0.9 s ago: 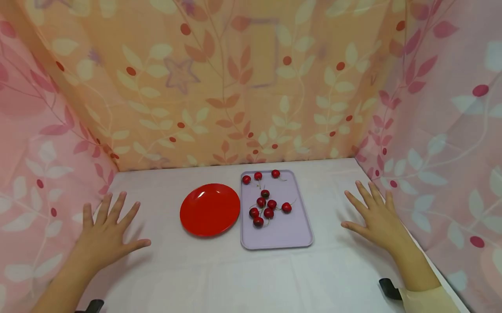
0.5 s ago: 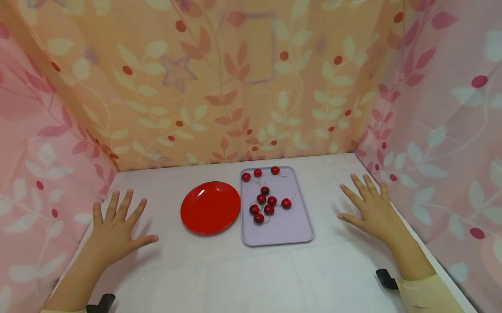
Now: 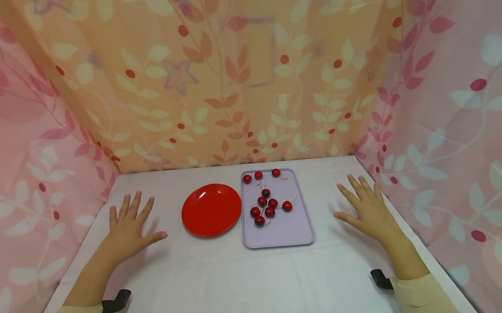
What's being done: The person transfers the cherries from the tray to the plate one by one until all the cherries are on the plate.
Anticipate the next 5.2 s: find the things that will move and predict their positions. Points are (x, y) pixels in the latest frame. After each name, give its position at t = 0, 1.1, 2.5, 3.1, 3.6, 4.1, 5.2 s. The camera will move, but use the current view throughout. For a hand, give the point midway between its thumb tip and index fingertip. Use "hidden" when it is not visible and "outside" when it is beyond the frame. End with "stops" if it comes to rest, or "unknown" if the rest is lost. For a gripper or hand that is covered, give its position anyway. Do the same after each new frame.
left hand: (155, 218) (174, 212) (188, 225) stops
right hand: (338, 201) (314, 189) (295, 195) (296, 202) (299, 204) (300, 203) (293, 198)

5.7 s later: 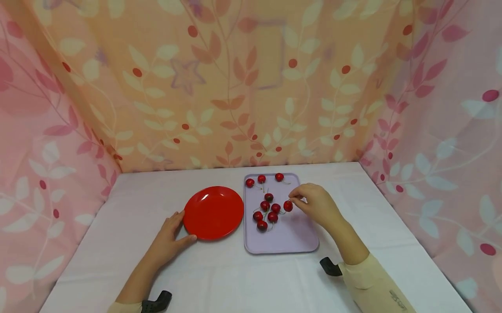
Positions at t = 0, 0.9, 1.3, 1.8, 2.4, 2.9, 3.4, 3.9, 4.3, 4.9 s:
red cherry: (288, 206) (243, 203) (230, 204) (212, 212) (204, 219) (208, 219) (207, 219) (198, 224) stops
right hand: (290, 200) (242, 195) (226, 196) (210, 204) (203, 210) (208, 207) (215, 206) (221, 200) (230, 199) (249, 202)

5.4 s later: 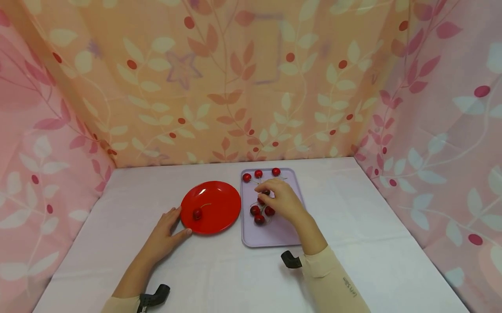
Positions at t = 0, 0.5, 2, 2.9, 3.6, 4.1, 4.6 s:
red cherry: (255, 210) (255, 210) (254, 204) (250, 198) (235, 192) (218, 194) (201, 197)
right hand: (257, 194) (263, 199) (262, 202) (261, 196) (245, 190) (228, 189) (210, 191)

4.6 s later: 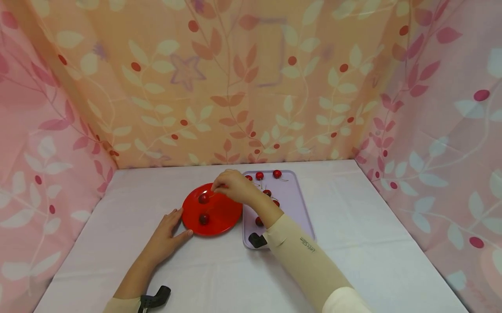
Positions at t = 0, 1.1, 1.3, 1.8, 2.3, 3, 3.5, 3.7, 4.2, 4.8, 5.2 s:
red cherry: (203, 198) (199, 211) stops
right hand: (212, 192) (206, 204) (206, 203) (209, 200) (224, 198) (252, 205) (266, 213) (269, 214) (271, 219) (270, 225) (269, 227)

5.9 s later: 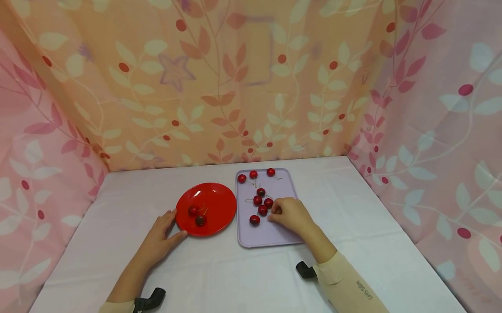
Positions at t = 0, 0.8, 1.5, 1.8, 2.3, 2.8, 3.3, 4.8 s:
red cherry: (263, 210) (263, 210) (263, 216) (263, 216) (266, 212) (263, 211) (253, 208) (220, 206)
right hand: (270, 218) (272, 211) (270, 211) (266, 209) (265, 208) (263, 206) (252, 203) (215, 200)

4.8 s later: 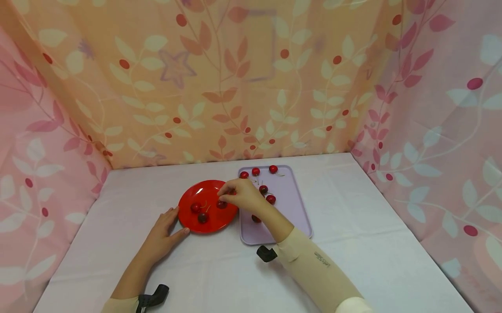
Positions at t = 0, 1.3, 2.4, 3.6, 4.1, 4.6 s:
red cherry: (222, 203) (215, 211) (217, 204) stops
right hand: (218, 197) (210, 201) (221, 191) (255, 197) (263, 200) (266, 208)

